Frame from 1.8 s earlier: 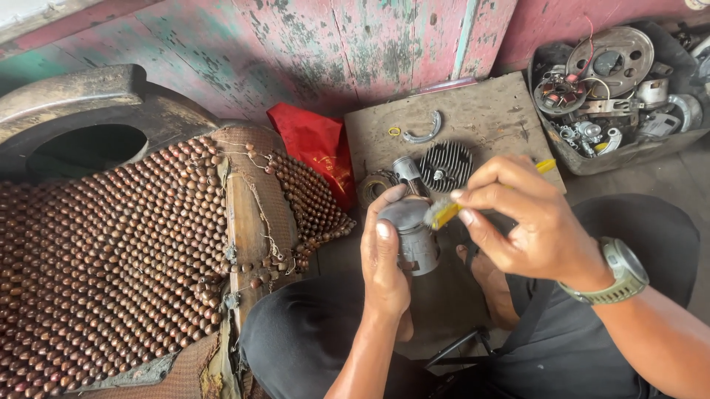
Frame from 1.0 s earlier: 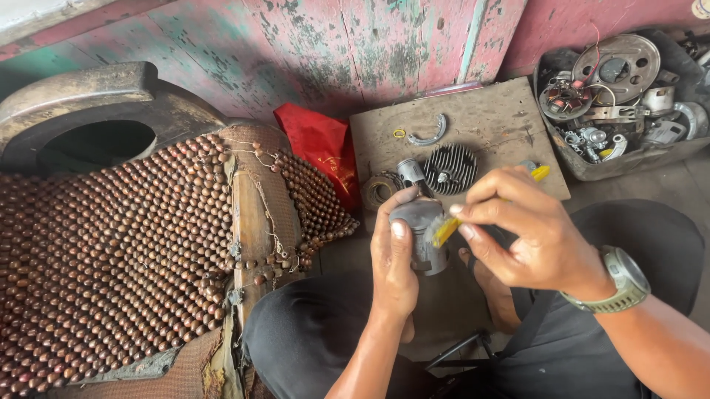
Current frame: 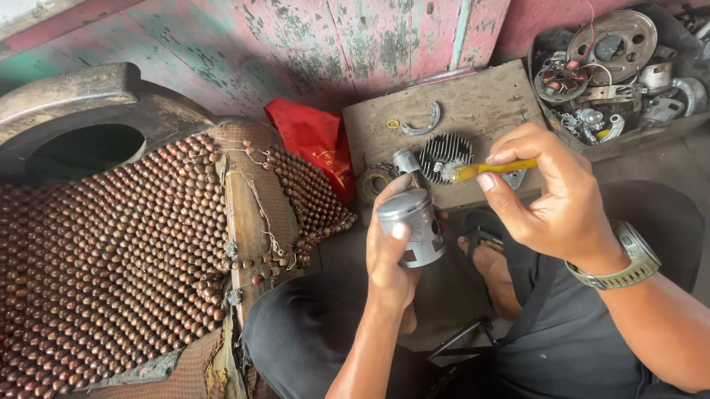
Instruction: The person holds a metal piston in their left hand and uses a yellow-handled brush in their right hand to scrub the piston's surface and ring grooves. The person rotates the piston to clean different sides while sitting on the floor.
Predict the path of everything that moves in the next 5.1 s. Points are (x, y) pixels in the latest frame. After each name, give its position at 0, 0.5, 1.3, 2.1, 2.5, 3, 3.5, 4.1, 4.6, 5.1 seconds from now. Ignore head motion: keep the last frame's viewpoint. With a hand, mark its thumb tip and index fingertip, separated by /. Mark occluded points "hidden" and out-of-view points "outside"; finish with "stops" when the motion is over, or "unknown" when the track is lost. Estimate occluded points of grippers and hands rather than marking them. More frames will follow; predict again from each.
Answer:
yellow-handled brush: (505, 167) (504, 166) (486, 164) (491, 171) (490, 171) (492, 170) (486, 177) stops
left hand: (402, 226)/(409, 178) (410, 223)/(401, 173) (400, 216)/(401, 171) (397, 216)/(400, 173) (392, 214)/(399, 174) stops
right hand: (486, 175)/(499, 163) (489, 169)/(496, 163) (469, 171)/(474, 162) (465, 187)/(467, 182) (464, 186)/(466, 184) (467, 187)/(467, 185) (462, 196)/(462, 194) (464, 195)/(463, 191) (463, 194)/(463, 191) (466, 190)/(464, 185)

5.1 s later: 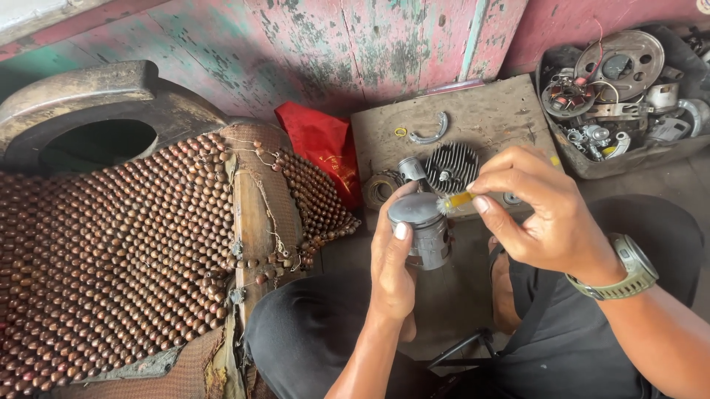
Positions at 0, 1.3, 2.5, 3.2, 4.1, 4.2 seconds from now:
left hand: (402, 223)/(416, 184) (407, 229)/(413, 186) (410, 236)/(416, 187) stops

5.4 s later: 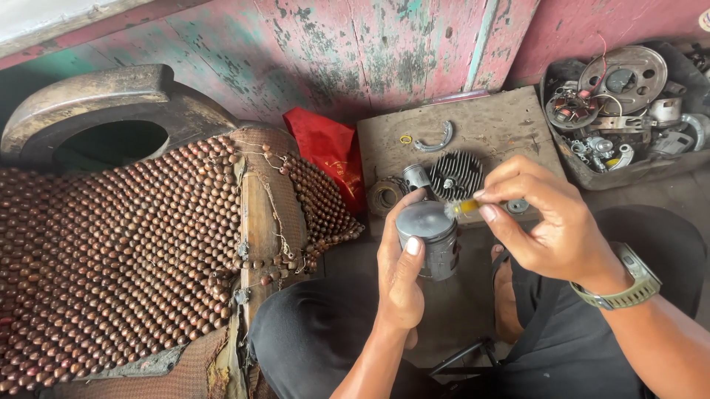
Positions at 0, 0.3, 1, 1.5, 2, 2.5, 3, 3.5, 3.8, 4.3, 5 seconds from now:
yellow-handled brush: (505, 193) (504, 191) (496, 204) (499, 202) (503, 193) (500, 194) (493, 204) (497, 201) (495, 201) (498, 194) (492, 203)
right hand: (485, 209)/(482, 201) (485, 208)/(482, 200) (480, 224)/(478, 216) (483, 222)/(480, 214) (485, 211)/(482, 205) (483, 212)/(480, 203) (476, 226)/(474, 218) (481, 221)/(476, 212) (481, 222)/(475, 212) (482, 213)/(476, 203) (476, 226)/(471, 217)

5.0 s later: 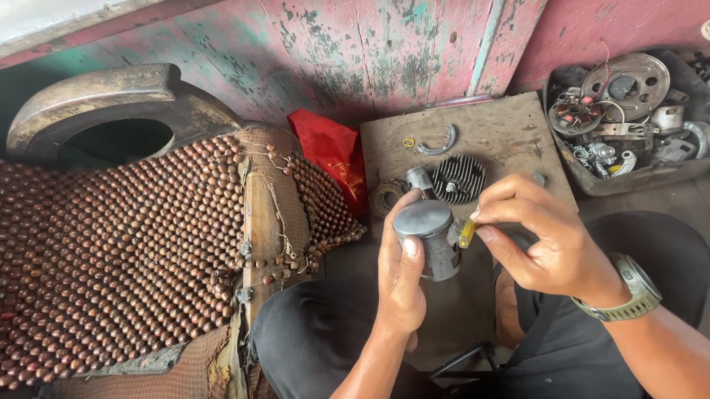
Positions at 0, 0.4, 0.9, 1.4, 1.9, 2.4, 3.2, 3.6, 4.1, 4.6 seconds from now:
right hand: (482, 229)/(478, 220) (491, 219)/(484, 207) (486, 228)/(485, 221) (490, 216)/(490, 214) (490, 215)/(490, 213) (486, 227)/(485, 224) stops

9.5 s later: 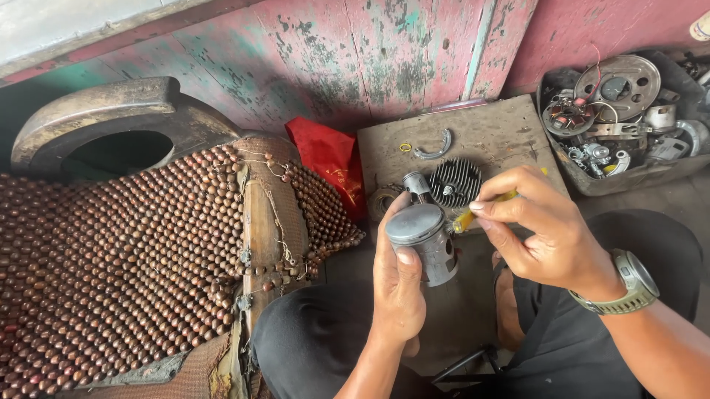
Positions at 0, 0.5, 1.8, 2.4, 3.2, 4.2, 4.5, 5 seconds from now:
left hand: (404, 254)/(406, 197) (405, 253)/(407, 198) (402, 251)/(402, 196) (401, 249)/(397, 199) (393, 249)/(394, 199) (389, 248)/(399, 196) (423, 260)/(398, 199) (405, 254)/(402, 203)
right hand: (483, 219)/(481, 215) (475, 234)/(475, 229) (482, 219)/(481, 216) (479, 227)/(476, 221) (481, 222)/(476, 216) (482, 223)/(477, 217) (484, 221)/(478, 217) (490, 217)/(485, 211)

